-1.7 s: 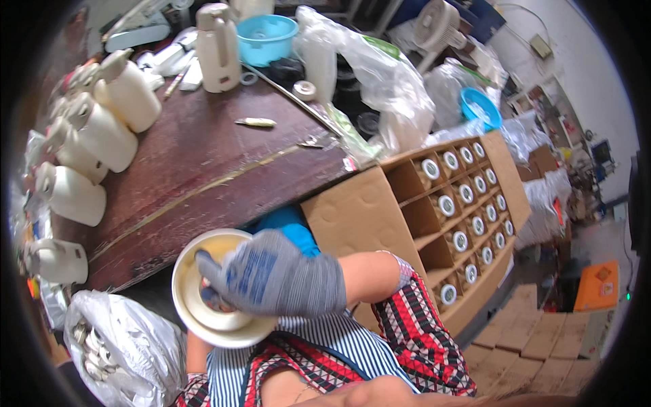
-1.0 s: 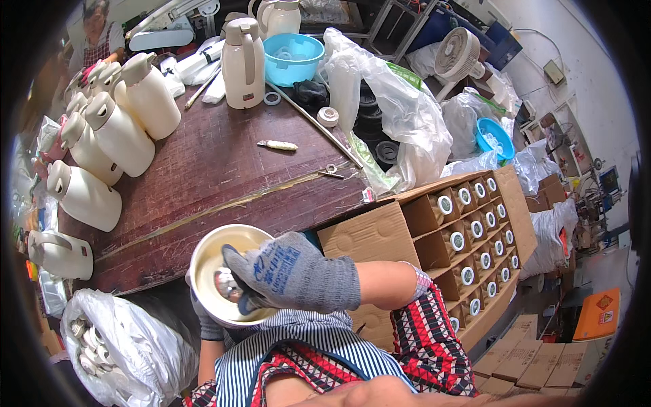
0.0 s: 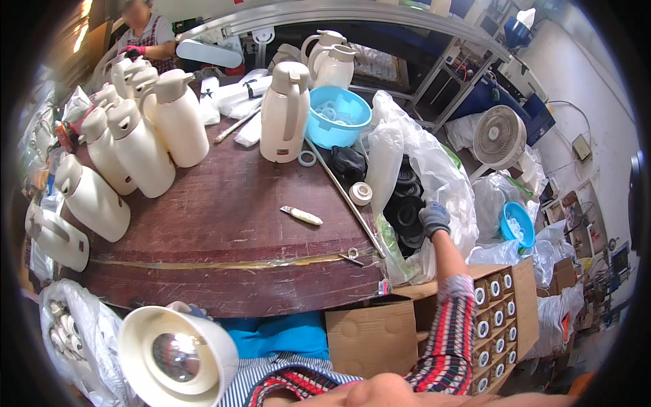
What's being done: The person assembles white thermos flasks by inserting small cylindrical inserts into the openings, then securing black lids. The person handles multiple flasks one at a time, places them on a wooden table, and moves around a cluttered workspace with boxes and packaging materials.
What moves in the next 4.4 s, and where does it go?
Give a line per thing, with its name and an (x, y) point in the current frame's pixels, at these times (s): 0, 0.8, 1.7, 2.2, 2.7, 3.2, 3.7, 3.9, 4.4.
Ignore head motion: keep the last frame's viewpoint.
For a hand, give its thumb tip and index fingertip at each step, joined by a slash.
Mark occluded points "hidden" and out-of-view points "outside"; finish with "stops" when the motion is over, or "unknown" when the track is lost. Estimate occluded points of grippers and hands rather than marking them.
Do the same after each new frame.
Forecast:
white thermos flask: (179, 358) (248, 385) (268, 380) (252, 343) (238, 335) (227, 335) (215, 356) (215, 340) (226, 344)
black round base lid: (409, 216) (232, 317) (248, 301) (302, 275) (305, 262) (246, 351) (261, 369) (302, 326) (315, 333)
silver glass flask liner: (177, 356) (250, 395) (271, 387) (257, 343) (262, 330) (267, 327) hidden hidden hidden
left hand: (214, 318)/(219, 312) (238, 320)/(246, 314) (229, 320)/(237, 315) (200, 327)/(211, 321) (179, 325)/(185, 320) (170, 321)/(176, 321) (167, 311)/(169, 311) (154, 344)/(150, 333) (165, 343)/(156, 337)
right hand: (426, 212)/(429, 210) (250, 336)/(224, 321) (237, 333)/(238, 297) (294, 306)/(296, 273) (290, 274)/(300, 244) (253, 378)/(247, 311) (268, 403)/(250, 349) (304, 321)/(291, 293) (308, 344)/(308, 299)

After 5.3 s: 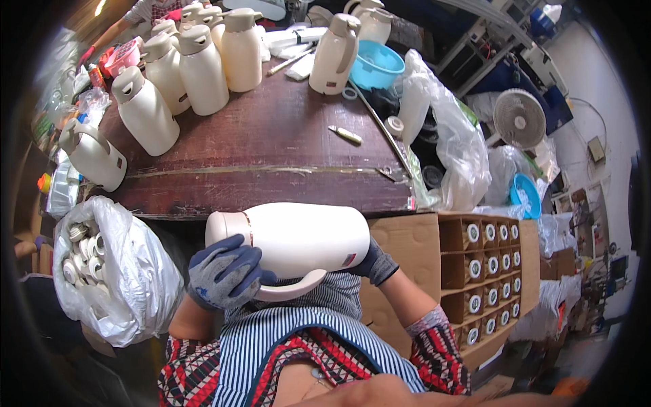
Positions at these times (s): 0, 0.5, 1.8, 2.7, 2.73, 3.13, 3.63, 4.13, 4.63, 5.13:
white thermos flask: (295, 241) (295, 249) (303, 266) (274, 237) (276, 238) (274, 271) (275, 274) (183, 215) (91, 165) (118, 157)
black round base lid: hidden hidden (357, 270) (320, 222) (322, 224) (318, 264) (327, 268) hidden hidden hidden
small metal key tool: (387, 173) (387, 173) (387, 173) (352, 216) (334, 212) (311, 255) (315, 263) (335, 215) (348, 184) (356, 164)
left hand: (247, 263)/(238, 255) (235, 250)/(233, 246) (249, 237)/(249, 234) (225, 227)/(237, 221) (226, 227)/(239, 221) (250, 237)/(260, 231) (249, 240)/(261, 233) (158, 193)/(153, 179) (109, 128)/(111, 125) (128, 81)/(121, 73)
right hand: (331, 264)/(328, 234) (357, 251)/(348, 234) (357, 264)/(351, 222) (353, 217)/(346, 202) (346, 223)/(338, 209) (340, 267)/(325, 271) (339, 275)/(319, 279) (354, 192)/(347, 183) (346, 181)/(344, 168) (332, 225)/(336, 199)

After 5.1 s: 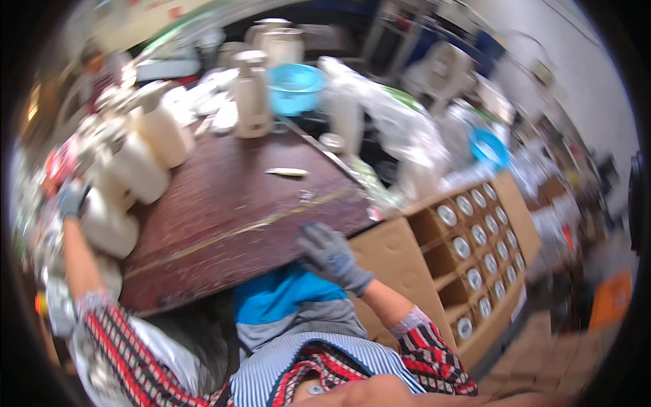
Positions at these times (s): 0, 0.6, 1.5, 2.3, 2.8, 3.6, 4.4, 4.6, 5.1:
white thermos flask: (107, 222) (272, 292) (277, 298) (276, 310) (284, 321) stops
silver glass flask liner: (446, 216) (445, 218) (375, 210) (368, 279) (338, 297) hidden hidden hidden hidden
left hand: (78, 184)/(69, 178) (219, 308)/(211, 285) (381, 262)/(343, 181) (216, 302)/(213, 292) (230, 311)/(226, 299) (232, 313)/(228, 300) (234, 309)/(228, 297) (233, 308)/(228, 296) (228, 313)/(223, 302)
right hand: (304, 264)/(298, 239) (443, 224)/(451, 203) (470, 244)/(442, 203) (404, 285)/(395, 260) (332, 312)/(328, 274) (331, 323)/(323, 298) (333, 325)/(324, 296) (334, 327)/(324, 302) (329, 323)/(322, 299)

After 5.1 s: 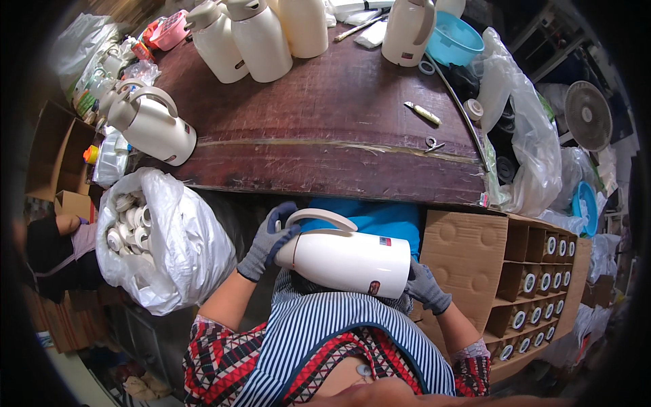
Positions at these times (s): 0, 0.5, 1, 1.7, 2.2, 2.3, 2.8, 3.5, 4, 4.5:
white thermos flask: (346, 263) (342, 261) (341, 256) (338, 257) (349, 242) (350, 236) (351, 225) (342, 223) (345, 223) (348, 220)
left hand: (297, 224)/(296, 211) (290, 222)/(291, 217) (289, 218)/(293, 209) (283, 216)/(298, 209) (282, 206)/(282, 199) (287, 204)/(284, 189) (322, 209)/(321, 168) (323, 204)/(323, 169) (322, 204)/(321, 163) (323, 207)/(323, 163)
right hand: (389, 282)/(394, 254) (385, 273)/(386, 250) (382, 279)/(386, 238) (386, 299)/(375, 241) (414, 255)/(409, 228) (399, 259)/(396, 236) (368, 243)/(370, 216) (358, 245)/(360, 213) stops

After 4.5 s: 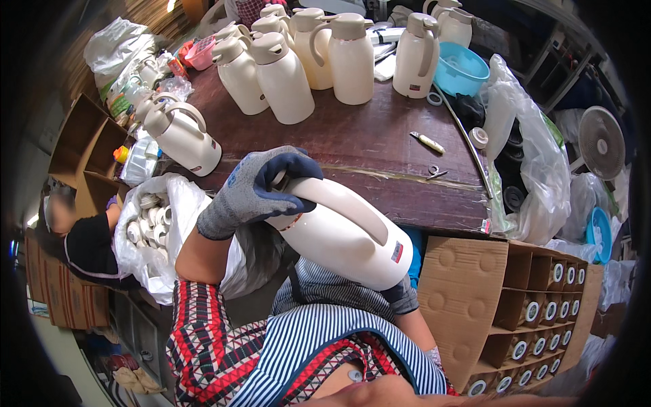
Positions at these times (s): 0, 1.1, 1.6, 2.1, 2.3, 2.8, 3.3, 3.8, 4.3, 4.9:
white thermos flask: (343, 234) (346, 234) (349, 235) (346, 240) (347, 238) (352, 240) (352, 250) (350, 248) (358, 259) (318, 226)
left hand: (311, 213)/(315, 177) (321, 213)/(326, 178) (311, 202)/(315, 171) (311, 208)/(314, 182) (307, 199)/(311, 174) (308, 192)/(309, 175) (306, 206)/(308, 183) (312, 203)/(313, 179) (297, 217)/(300, 189) (337, 220)/(345, 211)
right hand: (356, 268)/(365, 235) (360, 263)/(367, 235) (373, 261)/(385, 237) (363, 270)/(371, 238) (367, 273)/(376, 242) (376, 282)/(390, 248) (378, 282)/(383, 253) (376, 287)/(390, 257) (398, 281)/(398, 261) (412, 212)/(419, 182)

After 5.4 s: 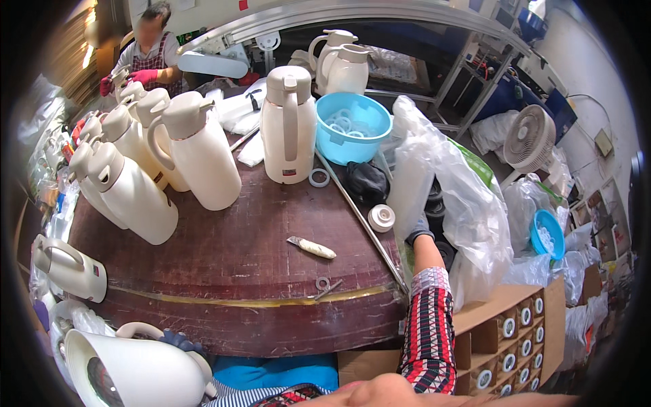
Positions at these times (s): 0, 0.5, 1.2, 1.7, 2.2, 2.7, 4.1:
white thermos flask: (137, 374) (169, 386) (182, 380) outside outside outside (262, 377)
black round base lid: hidden (439, 250) (282, 326) (266, 345) (240, 347) (256, 341) (297, 310)
silver glass flask liner: (102, 381) (164, 395) (174, 379) outside outside outside (276, 376)
left hand: (160, 330)/(165, 314) (194, 339)/(198, 316) (198, 391)/(194, 348) (181, 389)/(182, 380) (226, 371)/(231, 361) (245, 347)/(245, 339) (198, 352)/(201, 348)
right hand: (410, 220)/(411, 208) (458, 231)/(456, 224) (290, 339)/(272, 323) (283, 359)/(255, 335) (250, 361)/(235, 332) (249, 366)/(248, 337) (286, 320)/(293, 287)

